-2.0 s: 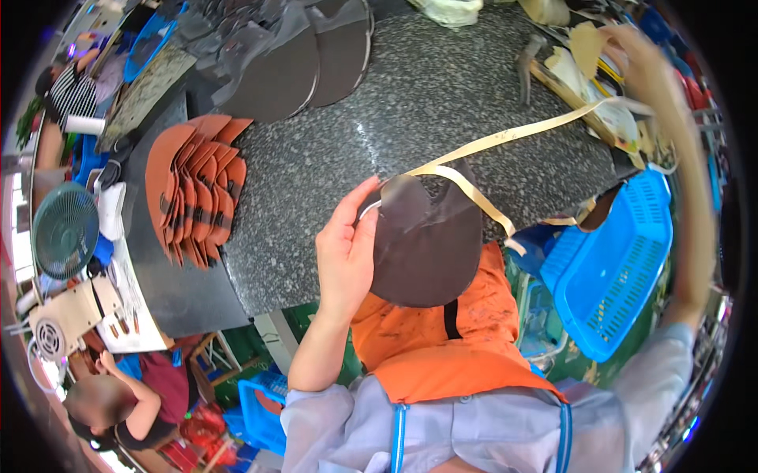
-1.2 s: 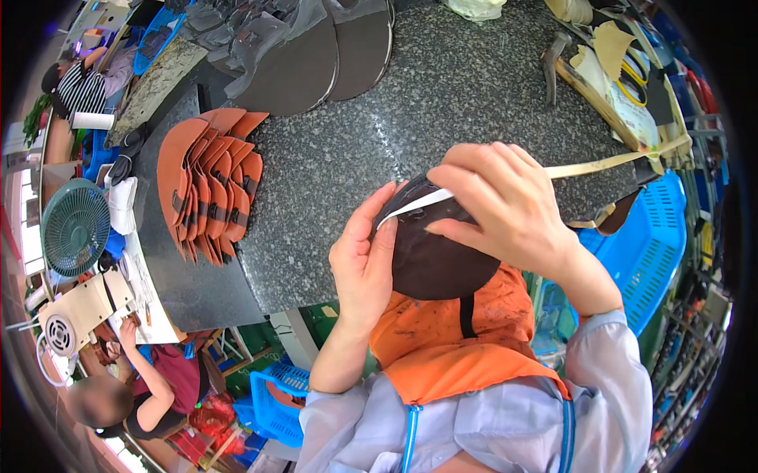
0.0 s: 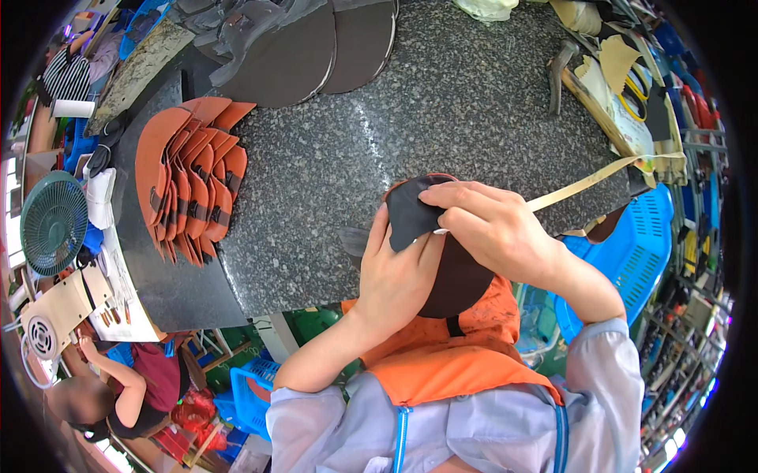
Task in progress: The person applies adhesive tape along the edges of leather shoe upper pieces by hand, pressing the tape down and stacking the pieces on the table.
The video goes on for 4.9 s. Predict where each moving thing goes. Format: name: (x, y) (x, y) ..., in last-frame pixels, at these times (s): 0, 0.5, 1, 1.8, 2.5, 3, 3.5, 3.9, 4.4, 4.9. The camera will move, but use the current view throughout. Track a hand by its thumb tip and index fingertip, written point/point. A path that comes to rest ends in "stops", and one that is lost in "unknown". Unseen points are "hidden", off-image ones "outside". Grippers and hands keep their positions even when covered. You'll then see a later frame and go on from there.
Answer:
adhesive tape strip: (568, 190) (601, 185) (628, 169) (592, 199) (600, 177) (580, 174) (569, 202) (613, 183) (623, 188) (632, 181)
brown leather shoe upper: (284, 57) (284, 57) (316, 40) (452, 263) (449, 261) (463, 259) (448, 268) (439, 256) stops
brown leather shoe upper: (359, 43) (359, 43) (359, 43) (359, 43) (359, 43) (359, 43) (359, 43) (359, 43) (362, 118) (355, 132)
left hand: (428, 249)/(437, 226) (346, 154)/(326, 117) (225, 53)/(216, 38) (417, 225)/(429, 185) (412, 227)/(424, 192) (431, 242)/(455, 219) (426, 244)/(432, 222) (322, 39)/(295, 12) (333, 77)/(293, 25) (318, 97)/(299, 75)
right hand: (450, 236)/(451, 221) (495, 210)/(489, 180) (571, 181)/(561, 146) (508, 222)/(497, 152) (478, 205)/(486, 185) (442, 181)/(437, 156) (452, 249)/(451, 229) (508, 211)/(504, 177) (556, 191)/(569, 122) (574, 185)/(578, 146)

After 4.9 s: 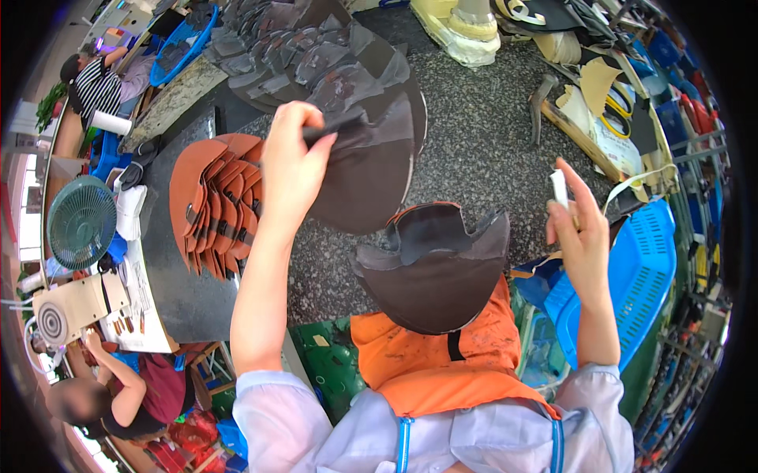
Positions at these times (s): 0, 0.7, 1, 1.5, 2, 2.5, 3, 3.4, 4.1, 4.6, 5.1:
adhesive tape strip: (614, 194) (588, 230) (590, 226) (578, 213) (576, 183) (554, 220) (580, 197) (569, 206) (484, 233) (474, 207) (520, 223)
brown leather shoe upper: hidden hidden hidden hidden hidden hidden hidden (336, 221) (329, 221) (318, 202) (307, 206)
brown leather shoe upper: (432, 276) hidden hidden hidden hidden hidden hidden hidden (366, 263) (343, 249) (320, 235)
brown leather shoe upper: (361, 166) (454, 291) (459, 279) (454, 279) (465, 284) (449, 289) (433, 282) hidden hidden hidden hidden
left hand: (334, 138)/(320, 118) (439, 254)/(454, 218) (425, 243)/(439, 213) (412, 246)/(425, 217) (439, 265)/(458, 249) (432, 267)/(427, 234) (402, 252)/(384, 225) (351, 307)/(338, 264) (352, 283)/(341, 246) (354, 275)/(345, 238) (353, 275)/(343, 229)
right hand: (558, 206)/(560, 169) (462, 252)/(479, 245) (489, 239)/(499, 227) (468, 232)/(477, 219) (457, 212)/(451, 191) (453, 274)/(446, 247) (489, 252)/(493, 227) (481, 249)/(476, 235) (400, 260)/(384, 249) (393, 247)/(375, 234) (364, 242)/(364, 226)

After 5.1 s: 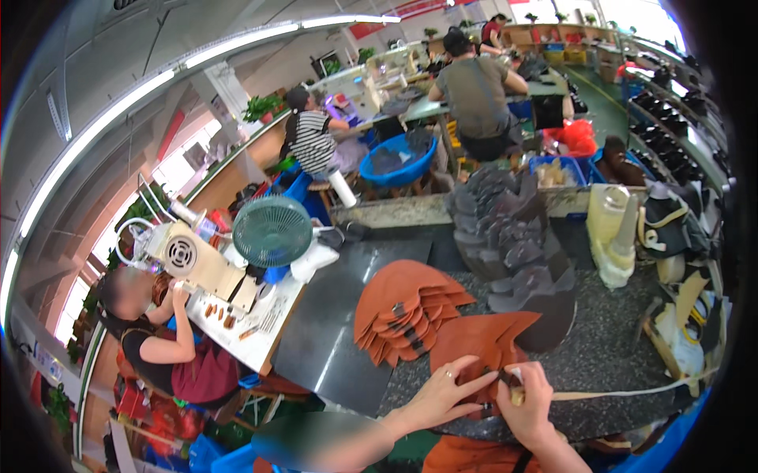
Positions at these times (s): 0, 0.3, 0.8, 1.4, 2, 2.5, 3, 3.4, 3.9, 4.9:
adhesive tape strip: (598, 395) (634, 392) (644, 414) (627, 404) (617, 398) (621, 408) (621, 408) (626, 420) (632, 426) (646, 441)
brown leather shoe upper: (480, 346) (531, 367) (519, 442) (527, 446) (528, 443) (524, 441) (493, 428) (482, 364) (481, 368) (418, 296)
left hand: (477, 405)/(492, 372) (468, 413)/(482, 377) (521, 420)/(532, 402) (511, 407)/(521, 394) (511, 410)/(519, 401) (514, 407)/(517, 407) (470, 410)/(483, 400) (480, 387)/(494, 376) (458, 410)/(487, 390) (455, 311)/(455, 279)
right hand: (503, 384)/(512, 372) (550, 376)/(561, 366) (542, 413)/(553, 401) (533, 411)/(544, 388) (529, 418)/(538, 404) (531, 421)/(534, 408) (567, 398)/(566, 386) (580, 395)/(579, 389) (588, 402)/(586, 400) (596, 399)/(594, 373)

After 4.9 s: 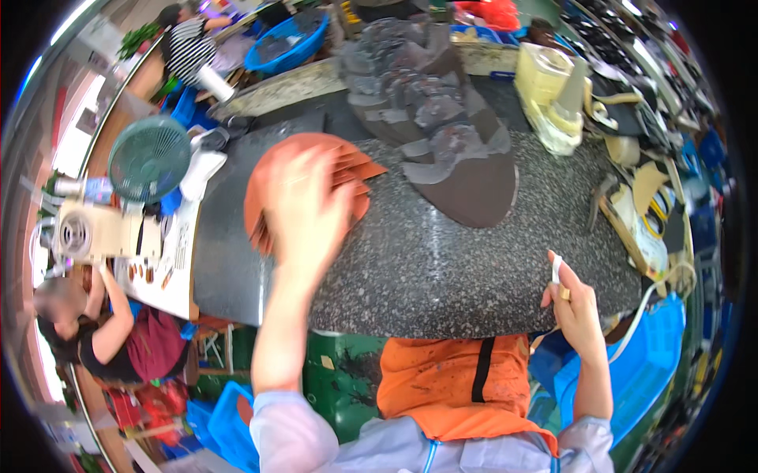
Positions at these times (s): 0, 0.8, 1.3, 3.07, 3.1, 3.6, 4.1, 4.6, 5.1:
adhesive tape strip: (622, 345) (630, 328) (633, 338) (601, 270) (609, 271) (600, 277) (588, 274) (635, 288) (599, 293)
brown leather shoe upper: (310, 183) (305, 159) stops
brown leather shoe upper: (465, 181) (486, 301) (490, 303) (496, 336) (504, 338) (492, 322) (484, 319) (473, 314) hidden
brown leather shoe upper: hidden (469, 145) (469, 145) (469, 145) (469, 145) (469, 145) (469, 145) (463, 151) (476, 332)
left hand: (361, 192)/(353, 153) (484, 289)/(492, 269) (464, 261)/(450, 225) (479, 305)/(496, 284) (480, 314)/(501, 296) (482, 303)/(497, 287) (462, 306)/(462, 279) (432, 130)/(418, 116) (473, 302)/(493, 273)
right hand: (556, 288)/(548, 256) (494, 300)/(493, 286) (507, 296)/(514, 290) (514, 270)/(525, 268) (517, 261)/(528, 259) (499, 261)/(498, 245) (506, 305)/(508, 289) (589, 280)/(601, 237) (494, 294)/(506, 299)

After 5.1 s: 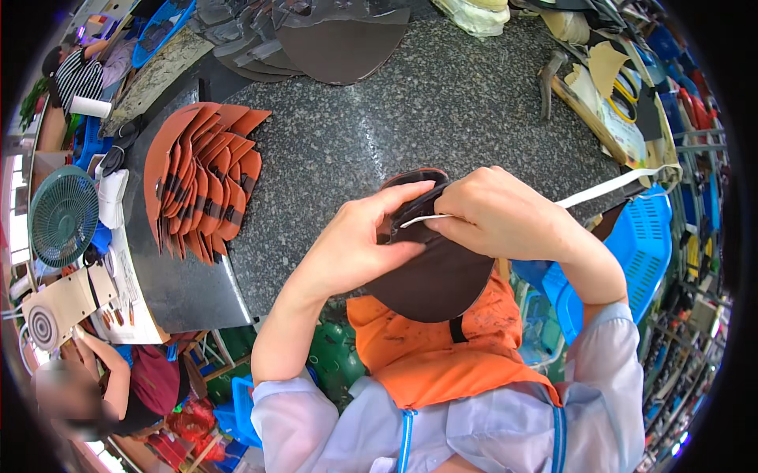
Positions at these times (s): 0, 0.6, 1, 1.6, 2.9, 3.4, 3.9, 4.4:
adhesive tape strip: (580, 196) (577, 190) (578, 174) (547, 195) (564, 187) (557, 163) (578, 199) (575, 171)
brown leather shoe upper: (343, 39) (343, 39) (343, 39) (343, 39) (428, 273) (437, 275) (451, 270) (459, 264)
left hand: (413, 238)/(429, 195) (391, 224)/(400, 191) (426, 275)/(452, 251) (412, 252)/(409, 232) (408, 231)/(417, 189) (400, 217)/(409, 191) (404, 233)/(421, 209) (430, 252)/(445, 231)
right hand: (437, 223)/(457, 223) (458, 216)/(469, 190) (448, 204)/(455, 187) (440, 255)/(432, 233) (442, 226)/(454, 218) (490, 210)/(473, 170) (458, 200)/(467, 199) (435, 181)/(429, 158)

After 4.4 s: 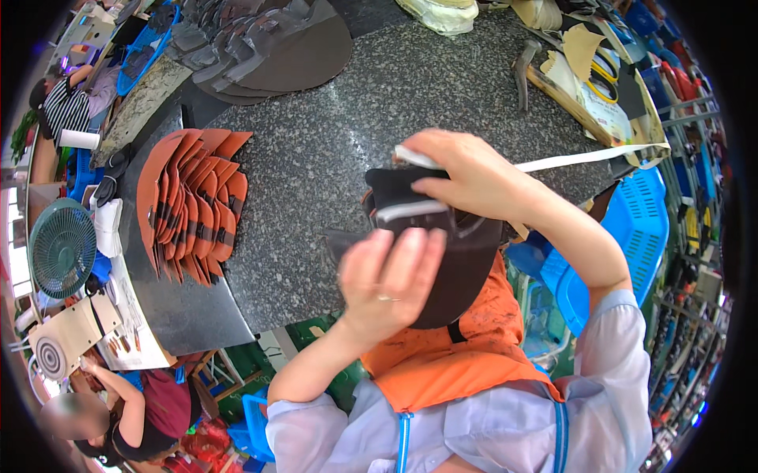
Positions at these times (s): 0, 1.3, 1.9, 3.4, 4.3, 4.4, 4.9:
adhesive tape strip: (557, 161) (526, 188) (489, 196) (503, 213) (512, 210) (549, 188) (569, 187)
brown leather shoe upper: (444, 266) (393, 263) (398, 277) (404, 277) (409, 277) (413, 270) (413, 270)
left hand: (418, 256)/(431, 234) (351, 284)/(341, 269) (340, 261)/(329, 253) (295, 253)/(288, 247) (352, 285)/(346, 252) (335, 283)/(309, 242) (349, 109)/(336, 73)
right hand: (417, 186)/(410, 164) (430, 273)/(424, 247) (379, 257)/(377, 248) (394, 278)/(383, 268) (401, 276)/(390, 268) (447, 224)/(440, 212) (467, 212)/(471, 140)

